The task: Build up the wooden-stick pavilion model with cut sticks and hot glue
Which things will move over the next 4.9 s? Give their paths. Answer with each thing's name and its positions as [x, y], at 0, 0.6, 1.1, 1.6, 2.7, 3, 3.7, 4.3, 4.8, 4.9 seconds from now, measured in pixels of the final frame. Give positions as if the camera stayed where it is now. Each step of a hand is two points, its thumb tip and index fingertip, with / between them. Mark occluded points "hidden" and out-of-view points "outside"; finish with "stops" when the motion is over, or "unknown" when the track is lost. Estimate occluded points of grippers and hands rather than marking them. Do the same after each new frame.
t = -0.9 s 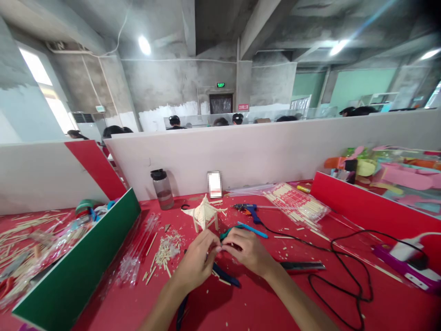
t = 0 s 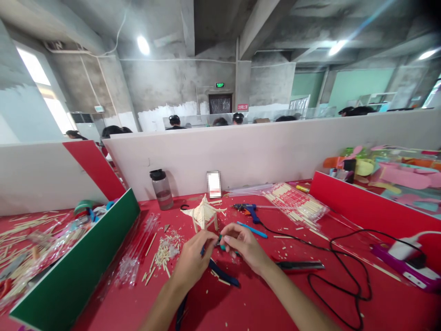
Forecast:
short wooden stick piece: [219, 239] [221, 238] [221, 239] [223, 240] [234, 228] [230, 227] hidden hidden hidden hidden
left hand: [214, 242]/[218, 243] [215, 243]/[223, 241] [219, 242]/[224, 243] [220, 244]/[223, 246] [169, 236]/[168, 241] [161, 238]/[165, 241] [172, 251]/[171, 251] [173, 236]/[174, 238] [164, 232]/[164, 235] [157, 228]/[157, 230]
right hand: [224, 237]/[223, 236] [222, 242]/[224, 236] [221, 241]/[223, 236] [221, 240]/[222, 237] [233, 222]/[237, 233] [232, 224]/[228, 227] [238, 236]/[230, 229] [187, 260]/[186, 247] [171, 241]/[174, 243] [172, 242]/[174, 246]

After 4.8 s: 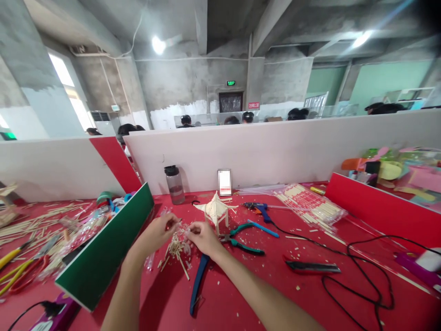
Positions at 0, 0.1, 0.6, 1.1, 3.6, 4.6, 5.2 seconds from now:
left hand: [178, 223]/[178, 226] [172, 219]/[172, 221] [184, 227]/[183, 230] [176, 229]/[182, 228] [175, 231]/[181, 233] [176, 232]/[181, 234] [172, 223]/[174, 226]

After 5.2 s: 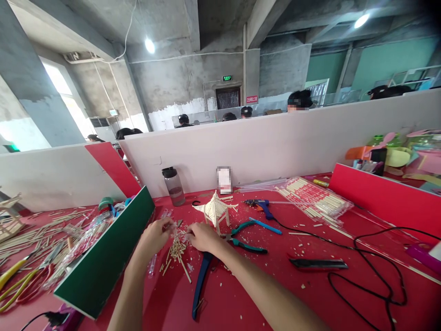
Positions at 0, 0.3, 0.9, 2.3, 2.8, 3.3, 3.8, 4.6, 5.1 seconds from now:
left hand: [172, 226]/[173, 229] [183, 234]/[185, 238] [175, 231]/[182, 229] [175, 229]/[181, 229] [181, 230]/[187, 228] [177, 231]/[183, 231] [175, 230]/[178, 232] [179, 237]/[182, 239] [167, 235]/[174, 230]
right hand: [186, 236]/[187, 239] [186, 231]/[185, 233] [184, 237]/[181, 236] [184, 233]/[184, 237] [184, 234]/[183, 237] [184, 233]/[180, 234] [185, 234]/[182, 234] [186, 238]/[178, 237] [186, 238]/[176, 233]

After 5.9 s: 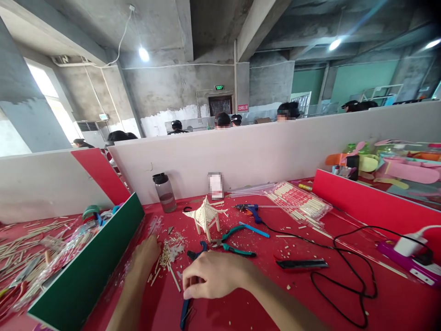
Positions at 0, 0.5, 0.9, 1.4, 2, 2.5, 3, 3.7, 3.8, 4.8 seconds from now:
wooden stick: hidden hidden hidden [204, 238] [216, 229] [213, 227] [213, 227] [213, 226] [213, 226] [209, 235]
left hand: [158, 242]/[156, 245] [153, 243]/[156, 244] [164, 225]/[163, 218] [194, 234]/[192, 234] [204, 232]/[199, 218] [202, 231]/[202, 219] [201, 230]/[202, 219] [200, 229]/[200, 218] [199, 228]/[199, 217] [204, 238]/[207, 235]
right hand: [186, 297]/[187, 297] [213, 255]/[213, 261] [213, 248]/[214, 256] [204, 249]/[200, 249] [217, 230]/[215, 233] [214, 228]/[212, 232] [213, 227]/[212, 233] [212, 227]/[211, 233] [213, 227]/[211, 232] [209, 236]/[206, 244]

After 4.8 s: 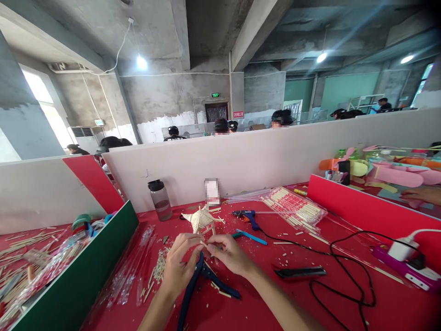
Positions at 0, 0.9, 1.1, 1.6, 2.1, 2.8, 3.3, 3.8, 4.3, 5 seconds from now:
green-handled cutting pliers: [235, 237] [235, 237] [235, 237] [235, 237] [235, 237] [223, 252] [226, 244] [223, 254] [222, 256] [219, 250]
left hand: [200, 247]/[204, 245] [197, 244]/[200, 247] [195, 245]/[196, 251] [173, 239]/[168, 250] [192, 241]/[195, 240] [209, 251]/[211, 252] [208, 248]/[212, 241] [211, 244]/[209, 234] [210, 244]/[210, 235] [212, 250]/[212, 254]
right hand: [206, 246]/[202, 254] [207, 252]/[205, 263] [206, 253]/[205, 265] [206, 258]/[208, 261] [207, 253]/[204, 260] [223, 267]/[222, 237] [228, 249]/[230, 243] [223, 246]/[223, 259] [222, 248]/[221, 259] [224, 245]/[221, 246]

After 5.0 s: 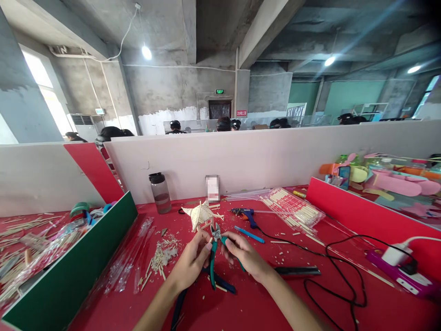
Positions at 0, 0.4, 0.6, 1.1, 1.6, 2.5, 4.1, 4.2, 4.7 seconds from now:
green-handled cutting pliers: [218, 245] [217, 243] [217, 245] [219, 245] [219, 244] [230, 241] [219, 237] stops
wooden stick: [209, 241] [210, 236] [210, 235] [204, 231] [204, 232] [223, 248] [225, 235] [223, 233] [233, 225]
left hand: [212, 244]/[211, 248] [213, 240]/[212, 244] [214, 240]/[211, 245] [206, 234]/[203, 228] [207, 234]/[206, 230] [222, 250]/[222, 260] [215, 247]/[216, 230] [215, 244]/[215, 232] [215, 246]/[217, 238]
right hand: [224, 240]/[220, 241] [211, 255]/[212, 229] [207, 264]/[209, 230] [216, 246]/[209, 251] [217, 247]/[211, 251] [231, 230]/[224, 238] [222, 240]/[219, 248] [224, 236]/[221, 244] [235, 229]/[233, 238]

